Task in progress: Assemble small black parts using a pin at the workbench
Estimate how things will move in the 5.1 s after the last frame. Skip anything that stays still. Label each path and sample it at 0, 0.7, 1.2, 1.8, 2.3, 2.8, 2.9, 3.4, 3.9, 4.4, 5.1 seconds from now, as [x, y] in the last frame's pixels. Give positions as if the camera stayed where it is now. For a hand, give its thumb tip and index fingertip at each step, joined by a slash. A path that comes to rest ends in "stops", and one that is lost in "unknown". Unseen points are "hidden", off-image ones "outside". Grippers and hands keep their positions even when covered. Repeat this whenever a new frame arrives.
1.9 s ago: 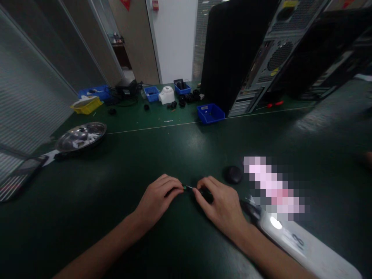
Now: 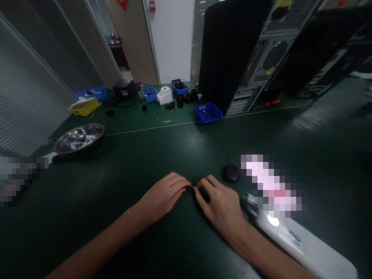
small black plastic part: [188, 188] [102, 156] [100, 156] [101, 157] [101, 157] [101, 158] [101, 158] [116, 156] [180, 186] [180, 190] [184, 193]
left hand: [183, 190]/[193, 185] [100, 160]/[100, 154] [98, 159]/[98, 152] [98, 161]/[101, 154] [96, 160]/[100, 155] [96, 161]/[97, 156] [96, 160]/[97, 157] [110, 160]/[115, 156] [175, 192]/[183, 189] [175, 192]/[184, 188] [178, 196]/[188, 191]
right hand: [198, 188]/[199, 191] [197, 188]/[198, 192] [197, 189]/[198, 192] [197, 189]/[198, 192] [197, 189]/[198, 192] [197, 189]/[198, 192] [196, 189]/[197, 191] [196, 190]/[197, 192] [196, 189]/[197, 192] [193, 192]/[194, 195] [192, 193]/[192, 195]

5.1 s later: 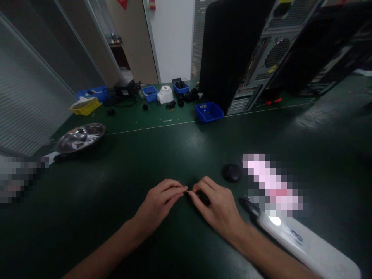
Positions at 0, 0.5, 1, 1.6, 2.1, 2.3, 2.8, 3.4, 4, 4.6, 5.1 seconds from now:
black-handled pin tool: [202, 197] [204, 193] [205, 192] [208, 190] [205, 192] stops
small black plastic part: [185, 192] [178, 195] [179, 194] [177, 180] [110, 160] [102, 160] [103, 158] [102, 158] [104, 158] [112, 157] [180, 190]
tiny green piece: hidden hidden [190, 180] hidden hidden hidden hidden hidden hidden hidden [185, 189]
left hand: [180, 195]/[189, 190] [183, 195]/[194, 184] [182, 195]/[193, 186] [178, 183]/[184, 177] [113, 165]/[114, 159] [106, 161]/[105, 155] [104, 160]/[105, 156] [104, 159]/[104, 154] [103, 161]/[104, 159] [111, 159]/[112, 157] [180, 193]/[184, 192]
right hand: [193, 192]/[193, 195] [195, 188]/[196, 190] [198, 187]/[200, 190] [201, 184]/[203, 188] [198, 186]/[200, 189] stops

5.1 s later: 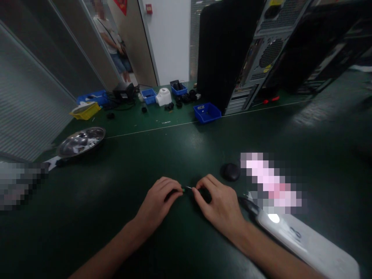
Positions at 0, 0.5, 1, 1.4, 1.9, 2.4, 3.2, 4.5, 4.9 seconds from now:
small black plastic part: [179, 191] [180, 193] [184, 196] [182, 191] [174, 184] [101, 160] [102, 158] [101, 160] [100, 160]
left hand: [179, 194]/[183, 192] [178, 195]/[186, 191] [180, 199]/[190, 190] [180, 198]/[189, 183] [169, 186]/[177, 178] [102, 161]/[106, 157] stops
right hand: [196, 188]/[198, 191] [192, 193]/[194, 196] [191, 193]/[192, 196] [195, 186]/[197, 189] stops

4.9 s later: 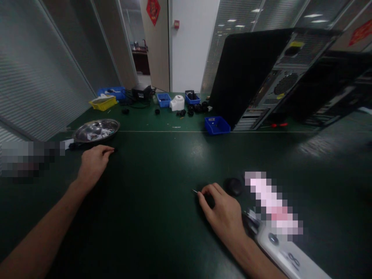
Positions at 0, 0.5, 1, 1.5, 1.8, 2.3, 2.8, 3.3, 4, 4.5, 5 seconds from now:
black-handled pin tool: [208, 198] [208, 202] [206, 204] [203, 205] [203, 207] [205, 199] [210, 198] [209, 198] [209, 199] [209, 198] [206, 203]
small black plastic part: [112, 150] [183, 190] [184, 195] [186, 200] [187, 201] [186, 195] [190, 197] [115, 150] [113, 151] [113, 151] [185, 194]
left hand: [113, 150]/[117, 150] [184, 196]/[189, 197] [181, 197]/[189, 195] [183, 201]/[192, 201] [185, 203]/[194, 201] [184, 200]/[198, 191] [184, 198]/[194, 194] [114, 152]/[118, 150] [115, 152]/[116, 151] [117, 152]/[117, 151] [187, 199]/[188, 203]
right hand: [201, 193]/[202, 197] [199, 196]/[201, 200] [197, 198]/[198, 202] [196, 199]/[196, 203] [195, 201]/[194, 205] [199, 194]/[199, 197] [203, 192]/[204, 196] [202, 193]/[203, 196] [202, 193]/[203, 197] [202, 193]/[204, 196] [199, 196]/[200, 200]

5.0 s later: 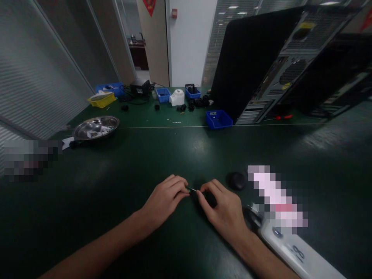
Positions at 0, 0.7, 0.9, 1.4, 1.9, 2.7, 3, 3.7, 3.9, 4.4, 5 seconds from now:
small black plastic part: [187, 189] [189, 191] [188, 192] [189, 194] [187, 190] [161, 162] [115, 148] [115, 146] [114, 147] [109, 148] [111, 147]
left hand: [189, 195]/[190, 198] [186, 192]/[192, 190] [185, 193]/[191, 192] [187, 195]/[194, 194] [186, 194]/[199, 185] [158, 167]/[164, 159] [118, 150]/[119, 146] [115, 150]/[119, 146] [115, 150]/[118, 147] stops

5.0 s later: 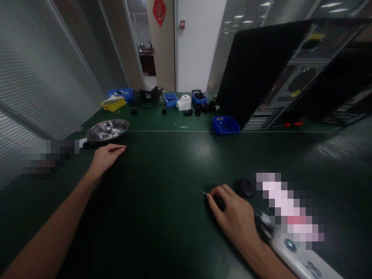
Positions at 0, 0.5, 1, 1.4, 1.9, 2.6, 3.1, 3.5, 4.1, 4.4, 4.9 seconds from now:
black-handled pin tool: [218, 201] [218, 201] [219, 201] [216, 204] [213, 204] [213, 207] [217, 201] [220, 199] stops
small black plastic part: [121, 149] [121, 148] [185, 180] [187, 193] [195, 197] [197, 201] [198, 195] [204, 195] [184, 180] [197, 188] [159, 162]
tiny green piece: hidden hidden hidden [192, 192] hidden hidden hidden hidden [198, 186] [200, 187] hidden
left hand: [124, 150]/[125, 148] [124, 150]/[122, 145] [182, 177]/[184, 174] [192, 195]/[197, 190] [192, 200]/[201, 196] [197, 203]/[205, 201] [195, 201]/[209, 189] [199, 203]/[208, 199] [178, 180]/[186, 178] [194, 189]/[202, 189] [158, 165]/[163, 160]
right hand: [210, 195]/[212, 199] [210, 194]/[211, 199] [211, 194]/[212, 198] [208, 198]/[209, 201] [205, 199]/[206, 202] [205, 200]/[204, 203] [211, 194]/[212, 197] [214, 193]/[215, 196] stops

